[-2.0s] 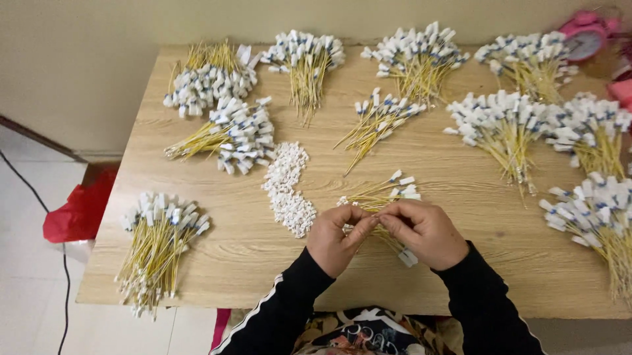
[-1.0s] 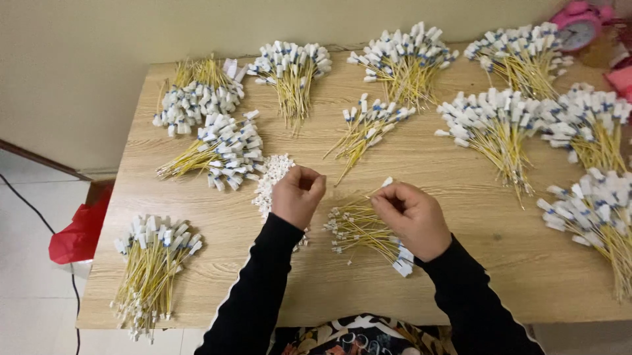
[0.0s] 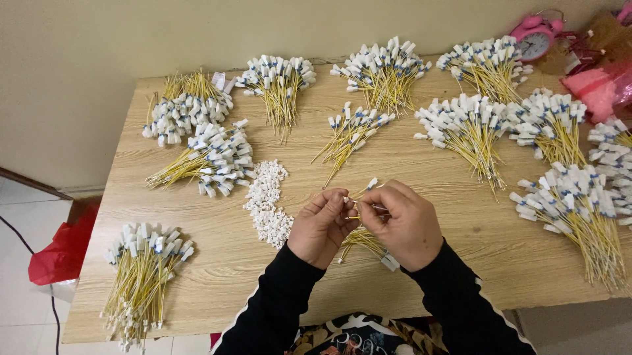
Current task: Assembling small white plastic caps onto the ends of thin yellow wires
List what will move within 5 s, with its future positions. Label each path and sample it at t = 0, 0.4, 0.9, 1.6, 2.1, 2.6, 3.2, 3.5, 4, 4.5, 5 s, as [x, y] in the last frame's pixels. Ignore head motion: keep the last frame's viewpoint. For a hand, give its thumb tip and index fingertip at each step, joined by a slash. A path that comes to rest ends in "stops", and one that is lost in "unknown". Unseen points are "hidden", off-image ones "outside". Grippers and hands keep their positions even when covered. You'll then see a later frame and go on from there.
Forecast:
yellow wire with white connector: [367, 205] [367, 208] [364, 203] [366, 207] [364, 207] [360, 204] [358, 202] [362, 204] [360, 205] [360, 207] [352, 202]
right hand: [361, 204]/[364, 202] [361, 201]/[366, 207] [357, 199]/[359, 202] [355, 201]/[360, 206] [355, 204]/[356, 207] [354, 203]/[351, 199] [354, 207]/[357, 206] [358, 199]/[361, 202] [354, 199]/[359, 204] [355, 200]/[358, 207] [342, 198]/[347, 198]

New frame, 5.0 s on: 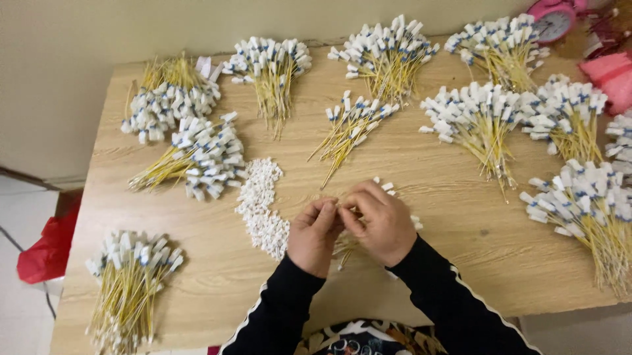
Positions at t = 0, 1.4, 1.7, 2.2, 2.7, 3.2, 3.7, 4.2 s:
yellow wire with white connector: hidden [402, 171] [395, 216] [361, 233] [353, 252] [370, 234] [371, 242] [364, 258]
left hand: [332, 203]/[336, 200] [388, 195]/[387, 171] [382, 220]/[380, 216] [344, 236]/[346, 236] [349, 263]/[348, 263] [278, 177]/[283, 173] [290, 174]/[285, 167] [330, 238]/[340, 225]
right hand: [340, 207]/[346, 207] [407, 180]/[413, 140] [412, 227]/[418, 183] [384, 235]/[377, 221] [363, 248]/[357, 251] [370, 242]/[369, 241] [369, 248]/[368, 244] [358, 260]/[362, 257]

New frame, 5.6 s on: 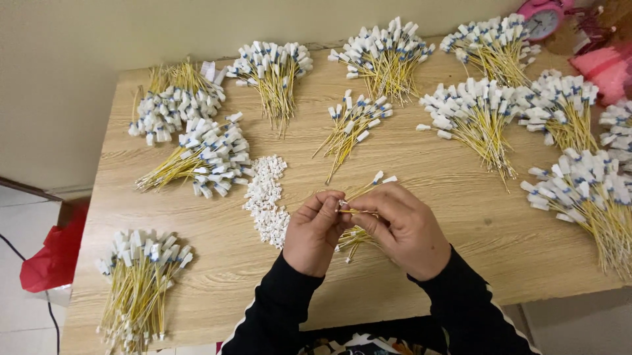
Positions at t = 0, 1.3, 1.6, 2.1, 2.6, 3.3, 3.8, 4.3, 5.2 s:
yellow wire with white connector: [359, 211] [366, 199] [371, 210] [352, 217] hidden hidden hidden hidden hidden
yellow wire with white connector: hidden hidden hidden hidden hidden [369, 188] [376, 195] [355, 211] [368, 192]
left hand: [332, 199]/[341, 196] [343, 192]/[351, 188] [351, 199]/[358, 194] [332, 164]/[325, 160] [332, 165]/[328, 166] [346, 196]/[346, 195] [353, 204]/[353, 202] [354, 217]/[353, 214] [289, 171]/[285, 165]
right hand: [353, 213]/[348, 204] [365, 191]/[367, 198] [366, 204]/[367, 212] [357, 221]/[353, 215] [372, 218]/[368, 214] [392, 168]/[387, 162] [406, 178]/[408, 167] [358, 216]/[354, 212] [368, 195]/[364, 193]

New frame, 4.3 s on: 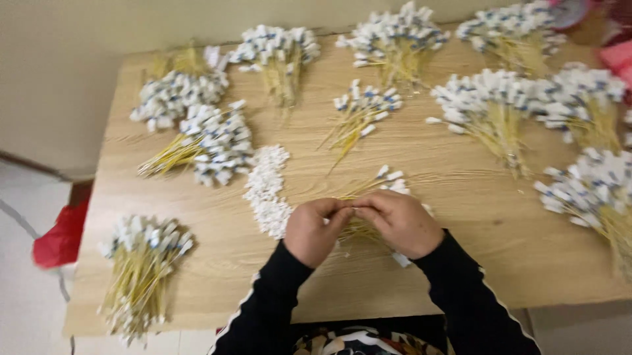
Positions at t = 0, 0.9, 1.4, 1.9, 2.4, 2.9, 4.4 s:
yellow wire with white connector: [354, 205] [368, 186] [370, 186] [368, 199] stops
small white plastic cap: hidden hidden [302, 161] [341, 195] [345, 195] stops
left hand: [352, 211]/[352, 208] [290, 161]/[286, 155] [306, 170]/[300, 162] [347, 201]/[340, 188] [345, 201]/[343, 188] stops
right hand: [356, 211]/[352, 206] [368, 189]/[364, 187] [366, 188]/[365, 183] [361, 197]/[361, 195] [364, 197]/[365, 196] [366, 195]/[363, 200] [364, 195]/[368, 201]

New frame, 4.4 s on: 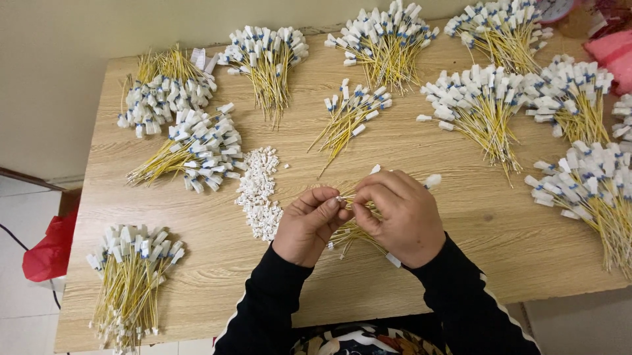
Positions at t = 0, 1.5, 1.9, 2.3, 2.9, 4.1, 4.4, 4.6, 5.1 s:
yellow wire with white connector: [339, 150] [335, 156] [362, 177] [384, 184] [354, 207] [354, 179] [359, 188] [360, 190] [361, 197]
small white plastic cap: [286, 166] [286, 166] [286, 166] [286, 166] [286, 166] [331, 175] [350, 188] [350, 190] [336, 190]
left hand: [335, 201]/[337, 194] [325, 200]/[329, 194] [354, 176]/[351, 153] [361, 190]/[361, 189] [351, 211]/[349, 213] [330, 181]/[332, 172] [350, 189]/[350, 184] [350, 192]/[352, 188] [333, 191]/[336, 178]
right hand: [356, 197]/[360, 204] [352, 139]/[363, 131] [382, 165]/[389, 164] [426, 182]/[425, 187] [359, 210]/[356, 213] [353, 179]/[353, 183] [358, 192]/[357, 190] [356, 194]/[355, 190] [359, 197]/[358, 200]

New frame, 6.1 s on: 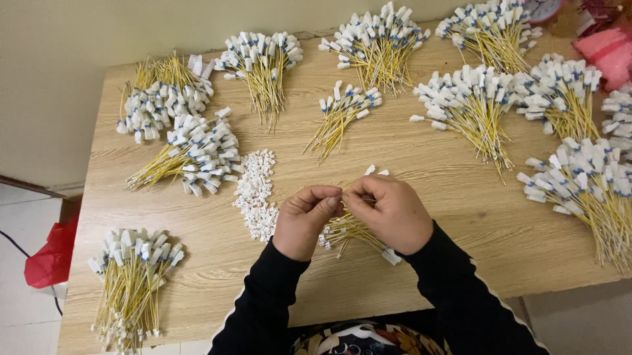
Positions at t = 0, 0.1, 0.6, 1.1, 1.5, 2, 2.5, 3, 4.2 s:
yellow wire with white connector: hidden hidden hidden hidden hidden hidden hidden [375, 138] [344, 200]
left hand: [335, 200]/[336, 192] [333, 196]/[334, 187] [330, 195]/[334, 187] [335, 197]/[337, 187] [338, 198]/[338, 190] [330, 130]/[330, 121] [343, 110]/[338, 113] [351, 148]/[352, 146] [340, 205]/[341, 204]
right hand: [346, 199]/[347, 202] [347, 195]/[344, 196] [350, 199]/[350, 198] [349, 196]/[355, 201] [349, 191]/[353, 196] [344, 199]/[348, 193] [352, 199]/[362, 198] [403, 129]/[400, 120] [350, 203]/[342, 198]

